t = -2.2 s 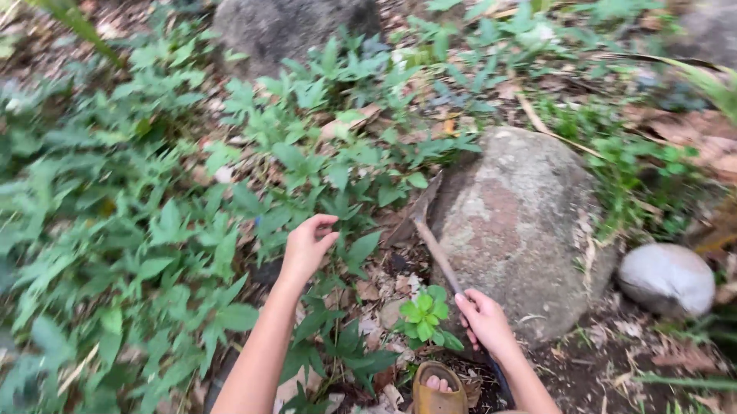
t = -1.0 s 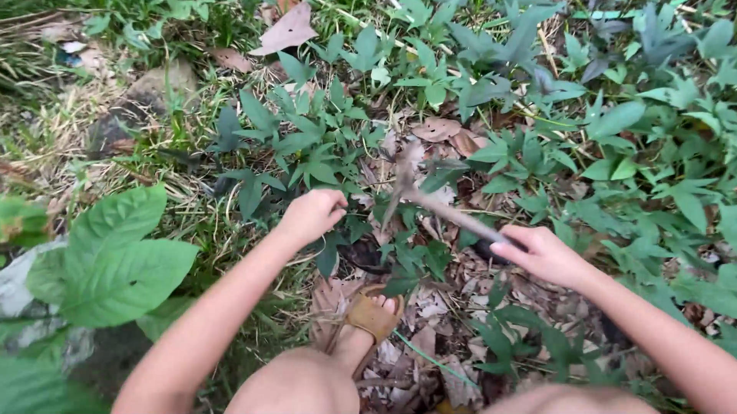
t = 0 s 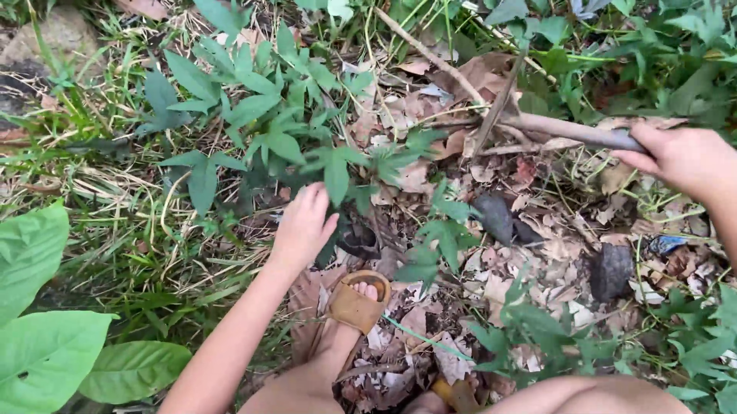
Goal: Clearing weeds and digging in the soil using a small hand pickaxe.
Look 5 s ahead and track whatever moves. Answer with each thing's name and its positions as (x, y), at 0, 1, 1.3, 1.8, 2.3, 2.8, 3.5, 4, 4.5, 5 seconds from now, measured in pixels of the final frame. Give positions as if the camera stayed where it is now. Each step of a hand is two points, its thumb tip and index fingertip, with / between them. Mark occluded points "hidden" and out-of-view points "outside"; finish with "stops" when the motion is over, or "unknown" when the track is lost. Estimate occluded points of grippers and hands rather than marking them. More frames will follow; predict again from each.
small hand pickaxe: (564, 129) (590, 80) (603, 159) (686, 69) hidden hidden hidden hidden hidden hidden
left hand: (335, 217)/(327, 183) (246, 158)/(239, 139) (118, 263)/(108, 224) unknown
right hand: (617, 159)/(643, 145) (650, 168)/(634, 195) (707, 290)/(682, 312) outside unknown

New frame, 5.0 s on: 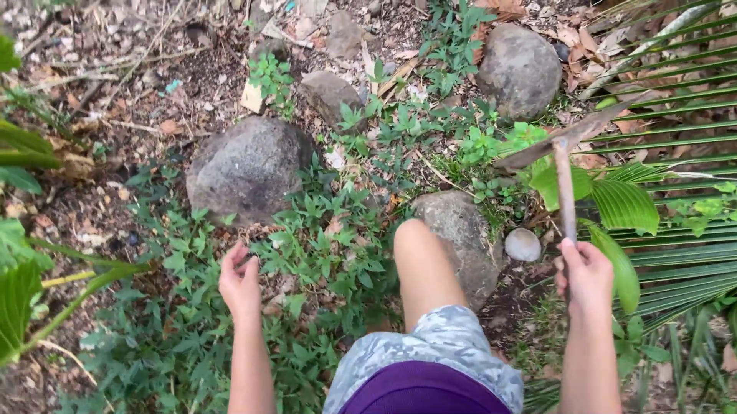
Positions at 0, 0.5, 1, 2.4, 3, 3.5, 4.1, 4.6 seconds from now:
small hand pickaxe: (567, 195) (546, 90) outside hidden (409, 4) (408, 56) (401, 109) (428, 149)
left hand: (253, 260)/(239, 244) (292, 135)/(280, 121) outside outside outside outside/(506, 2) (466, 91)/(467, 97) (479, 145)/(485, 156)
right hand: (565, 241)/(560, 249) (545, 123)/(539, 134) (555, 11)/(550, 26) unknown

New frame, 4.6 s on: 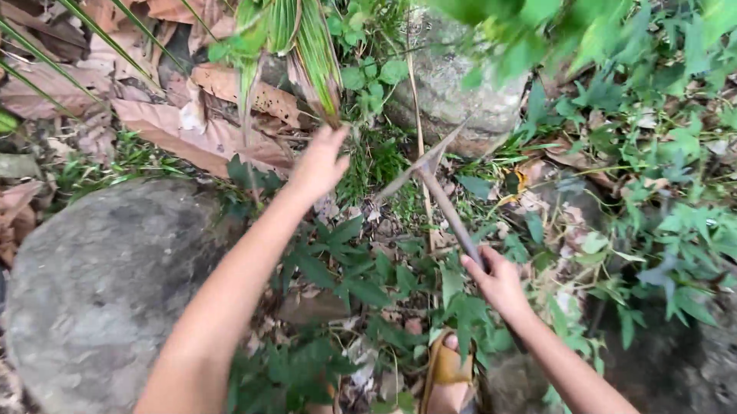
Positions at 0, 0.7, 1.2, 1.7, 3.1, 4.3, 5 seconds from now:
small hand pickaxe: (453, 216) (434, 223) (407, 187) (466, 212) (446, 225) (447, 221) (425, 209)
left hand: (345, 160)/(348, 126) (245, 155)/(230, 139) (250, 166)/(237, 152) (270, 183)/(245, 177) (366, 145)/(367, 138) (372, 206)/(376, 201) (257, 222)/(264, 211)
right hand: (468, 261)/(478, 270) (445, 268)/(455, 275) (408, 225)/(418, 229) (465, 262)/(468, 271) (452, 272)/(463, 275) (451, 264)/(460, 269) (430, 249)/(438, 258)

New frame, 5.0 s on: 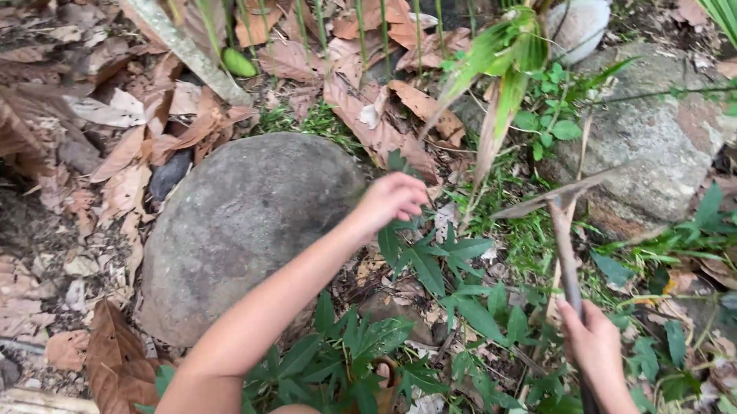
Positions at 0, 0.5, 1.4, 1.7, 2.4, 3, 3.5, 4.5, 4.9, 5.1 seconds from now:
small hand pickaxe: (565, 259) (576, 252) (577, 259) (570, 267) (571, 257) (562, 257) (569, 256) (572, 238) (585, 246) (621, 178)
tall leafy weed with a long thin stem: outside outside outside outside outside (728, 32) (367, 211) hidden hidden hidden
left hand: (417, 192)/(422, 188) (470, 228)/(455, 182) (507, 184)/(509, 173) (516, 145)/(537, 130) (500, 176)/(494, 179) (589, 108)/(599, 85) (498, 169)/(493, 166) (481, 205)/(484, 206) (475, 201)/(479, 208) (475, 199)/(477, 204)
right hand: (559, 304)/(562, 318) (575, 288)/(570, 290) (572, 288)/(568, 303) (569, 298)/(574, 310) (570, 292)/(573, 305) (560, 295)/(569, 304) (570, 294)/(579, 301) (576, 274)/(578, 279) (568, 278)/(562, 298) (585, 209)/(579, 224)

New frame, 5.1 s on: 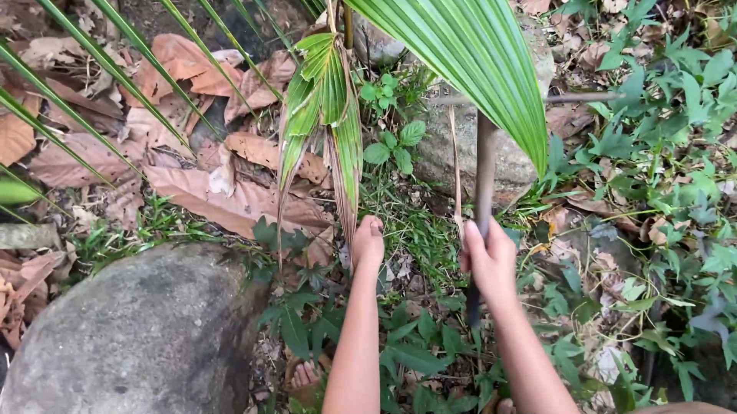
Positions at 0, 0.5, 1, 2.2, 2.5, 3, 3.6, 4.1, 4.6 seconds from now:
small hand pickaxe: (484, 184) (392, 215) (420, 190) (453, 152) (413, 196) (471, 190) (469, 218) (462, 242) (459, 210)
thin weed sprig with small leaves: hidden hidden hidden hidden hidden hidden hidden (309, 218) (210, 250)
left hand: (373, 221)/(377, 224) (373, 224)/(378, 224) (376, 231)/(381, 232) (379, 232)/(384, 233) (381, 278)/(380, 269) (355, 231)/(357, 225) (145, 129)/(147, 124) (375, 202)/(377, 185) (289, 194)/(283, 176)
right hand: (466, 225)/(466, 239) (403, 247)/(415, 254) (418, 213)/(426, 226) (437, 196)/(441, 207) (419, 228)/(434, 235) (462, 227)/(460, 242) (466, 262)/(466, 280) (465, 279)/(470, 294) (459, 252)/(461, 270)

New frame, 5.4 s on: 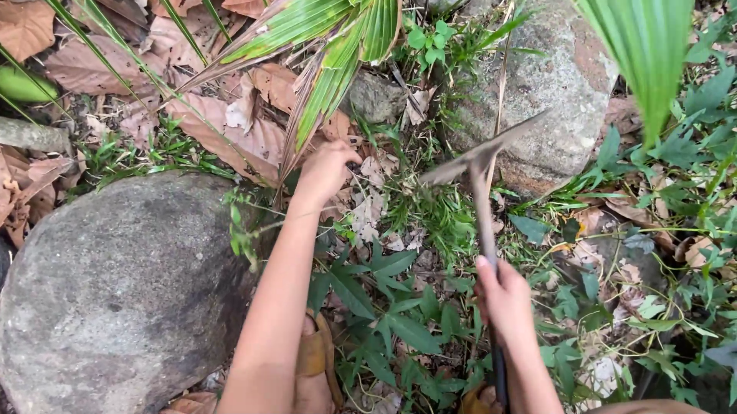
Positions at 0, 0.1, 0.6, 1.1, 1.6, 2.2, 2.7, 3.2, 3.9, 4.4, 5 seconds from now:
small hand pickaxe: (485, 219) (499, 196) (426, 232) (525, 153) (481, 242) (447, 185) (510, 130) (478, 189) (485, 250) (531, 258) (450, 199)
thin weed sprig with small leaves: (244, 230) (270, 219) (302, 256) (320, 272) (328, 264) (352, 258) (347, 264) (345, 267) (348, 263) (365, 248) (246, 317)
left hand: (339, 163)/(351, 153) (338, 159)/(353, 150) (320, 133)/(316, 125) (335, 152)/(333, 148) (346, 157)/(345, 152) (360, 159)/(358, 155) (360, 161)/(359, 155) (362, 164)/(361, 159) (377, 171)/(380, 164) (357, 217)/(383, 199) (328, 218)/(330, 217)
right hand: (478, 260)/(476, 277) (485, 242)/(481, 259) (434, 269)/(448, 273) (498, 202)/(489, 221) (481, 281)/(479, 298) (449, 212)/(449, 226) (480, 184)/(469, 201) (477, 219)/(476, 239) (492, 284)/(494, 307) (532, 300)/(529, 324) (453, 224)/(451, 245)

